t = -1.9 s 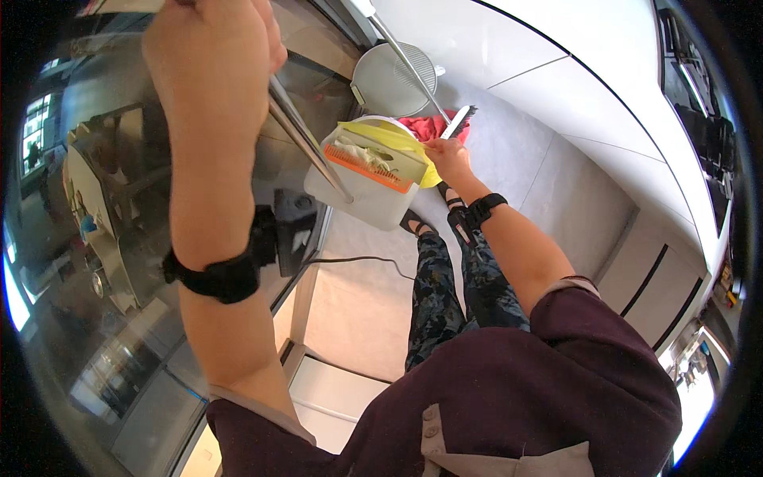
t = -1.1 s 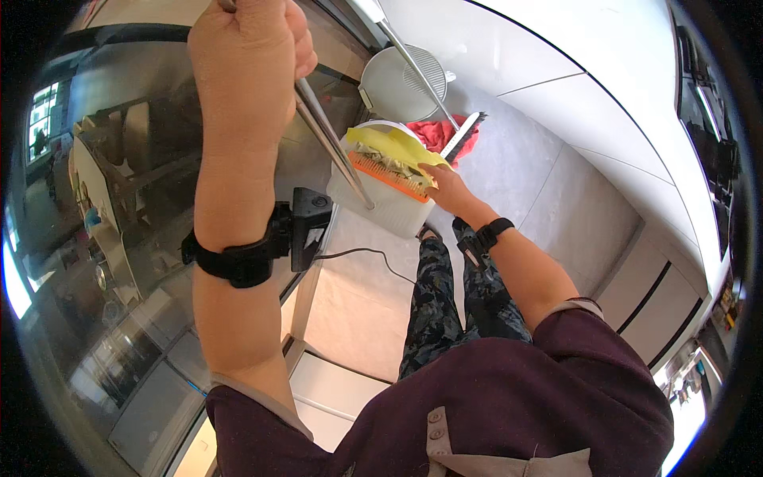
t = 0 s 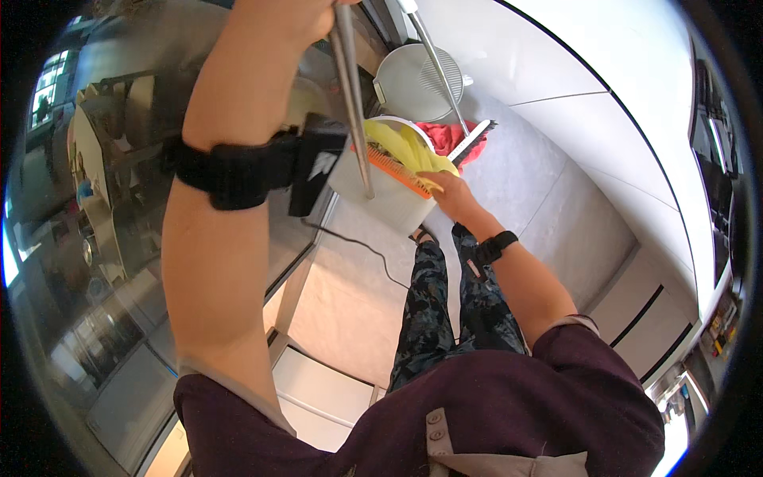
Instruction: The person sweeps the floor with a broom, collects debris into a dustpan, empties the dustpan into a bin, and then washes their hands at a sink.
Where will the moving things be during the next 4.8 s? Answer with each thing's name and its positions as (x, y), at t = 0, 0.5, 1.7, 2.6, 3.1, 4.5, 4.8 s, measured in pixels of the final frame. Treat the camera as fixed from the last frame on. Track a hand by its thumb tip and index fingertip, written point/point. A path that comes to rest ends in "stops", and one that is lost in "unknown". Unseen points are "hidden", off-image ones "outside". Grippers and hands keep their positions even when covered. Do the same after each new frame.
gray long-handled dustpan with orange comb: (384, 191) (368, 186) (383, 189) (383, 191) (367, 199) (373, 229) (376, 243)
yellow plastic trash bag: (408, 148) (421, 161) (392, 135) (417, 147) (403, 159) (389, 178) (392, 190)
right hand: (429, 190)/(425, 170) (384, 213)/(399, 170) (406, 170)/(415, 176) (412, 172)/(420, 182) (401, 190)/(413, 195) (393, 216)/(415, 226) (396, 233)/(415, 238)

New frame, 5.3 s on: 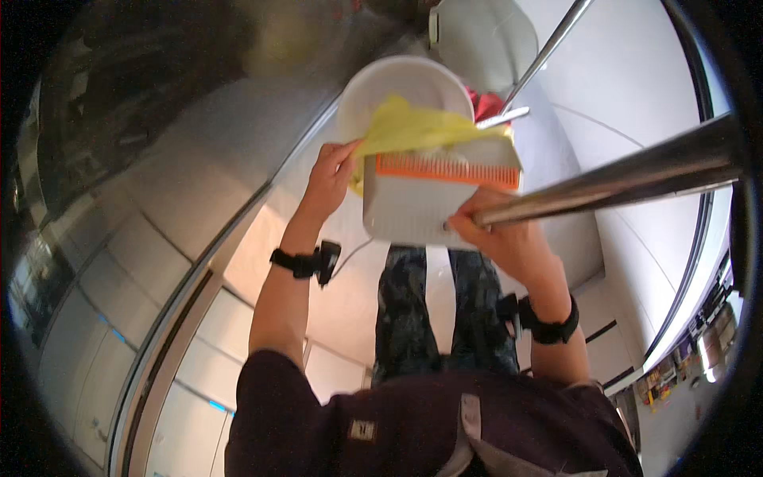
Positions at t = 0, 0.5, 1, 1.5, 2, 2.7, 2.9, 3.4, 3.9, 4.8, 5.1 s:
gray long-handled dustpan with orange comb: (429, 194) (412, 210) (449, 212) (450, 222) (441, 214) (430, 226) (425, 225) (427, 221) (396, 230) (391, 248) (395, 245)
yellow plastic trash bag: (417, 126) (418, 137) (420, 146) (409, 147) (416, 149) (410, 151) stops
left hand: (350, 159)/(361, 143) (353, 163)/(361, 151) (350, 172)/(344, 153) (372, 171)/(345, 151) (368, 200)/(367, 155) (372, 172)/(341, 141) (366, 167)/(330, 136) (359, 163)/(328, 133) (352, 166)/(329, 136) (339, 183)/(326, 193) (333, 166)/(327, 160)
right hand: (460, 225)/(470, 221) (429, 229)/(443, 220) (370, 242)/(389, 229) (357, 265)/(377, 245) (382, 268)/(398, 248) (372, 275)/(381, 245) (369, 275)/(382, 244) (405, 268)/(410, 239) (496, 195)/(490, 196) (476, 219)/(476, 202) (481, 222)/(480, 204)

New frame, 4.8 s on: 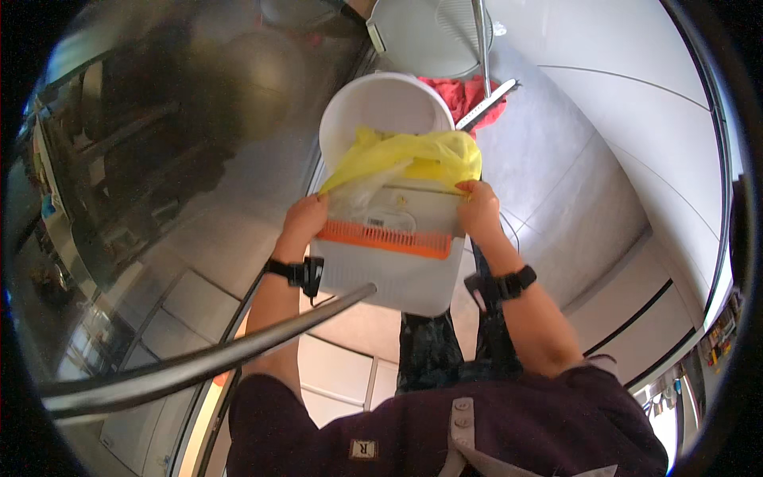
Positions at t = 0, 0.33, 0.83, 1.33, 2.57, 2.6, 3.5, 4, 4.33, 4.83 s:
gray long-handled dustpan with orange comb: (387, 248) (388, 245) (381, 260) (380, 262) (402, 260) (404, 263) (319, 361) (320, 250) (334, 218) (365, 190)
yellow plastic trash bag: (403, 157) (400, 158) (394, 162) (394, 146) (398, 112) stops
left hand: (327, 200)/(323, 211) (314, 187)/(313, 182) (304, 201)/(297, 195) (317, 212)/(312, 194) (345, 247)/(339, 230) (346, 247)/(340, 230) (343, 340)/(336, 335) (443, 364)/(445, 362) (502, 345)/(502, 341) (487, 357)/(489, 352)
right hand: (467, 202)/(463, 185) (473, 204)/(468, 186) (471, 228)/(472, 200) (466, 225)/(470, 193) (383, 218)/(369, 181) (352, 233)/(334, 189) (265, 364)/(279, 341) (299, 237)/(304, 229) (306, 199)/(312, 184) (314, 140)/(324, 140)

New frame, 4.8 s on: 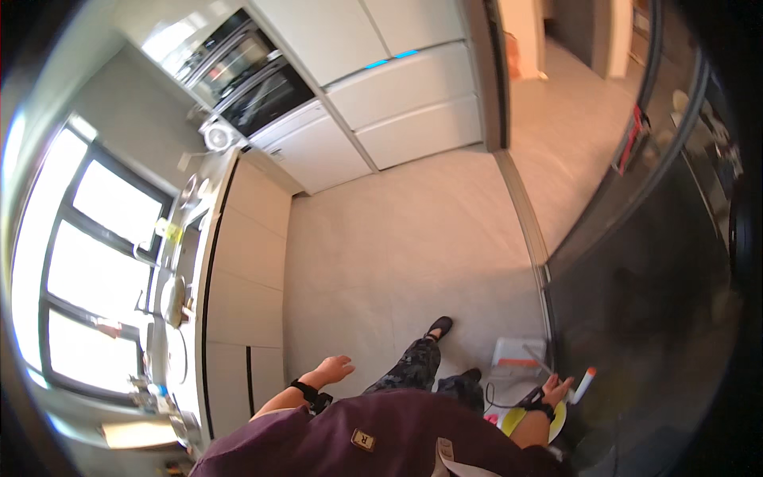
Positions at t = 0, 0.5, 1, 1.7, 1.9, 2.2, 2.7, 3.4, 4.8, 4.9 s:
gray long-handled dustpan with orange comb: (519, 360) (519, 359) (517, 346) hidden hidden hidden hidden hidden (157, 277) (157, 277)
left hand: (352, 368)/(348, 361) (351, 377)/(347, 374) (356, 389)/(357, 389) (331, 341)/(332, 348) (337, 340)/(339, 347) (314, 320)/(318, 327) (215, 268)/(217, 267) (172, 260)/(171, 256) (193, 258)/(194, 251) (195, 258)/(197, 250)
right hand: (569, 377)/(562, 375) (577, 362)/(571, 356) (571, 330)/(571, 330) (480, 246)/(491, 249) (471, 208)/(474, 213) (385, 182)/(387, 185) (264, 201)/(269, 203) (176, 224)/(178, 227) (182, 255)/(185, 260) (187, 257)/(190, 261)

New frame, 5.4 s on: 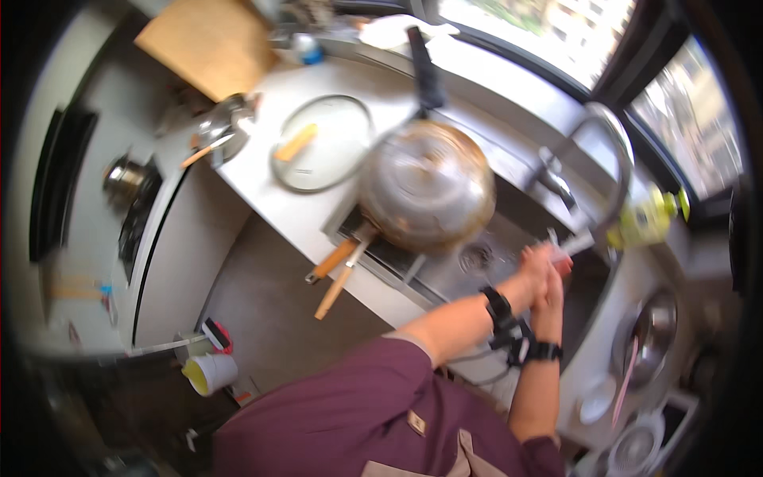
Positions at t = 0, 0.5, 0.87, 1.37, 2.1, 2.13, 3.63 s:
left hand: (550, 244)/(560, 254) (537, 248)/(524, 250) (542, 241)/(554, 257) (535, 244)/(535, 244) (541, 245)/(549, 248) (542, 247)/(549, 249) (530, 239)/(537, 249)
right hand: (548, 262)/(539, 252) (540, 254)/(532, 249) (536, 243)/(535, 234) (519, 251)/(523, 248) (535, 249)/(535, 245) (533, 249)/(535, 248) (541, 243)/(533, 237)

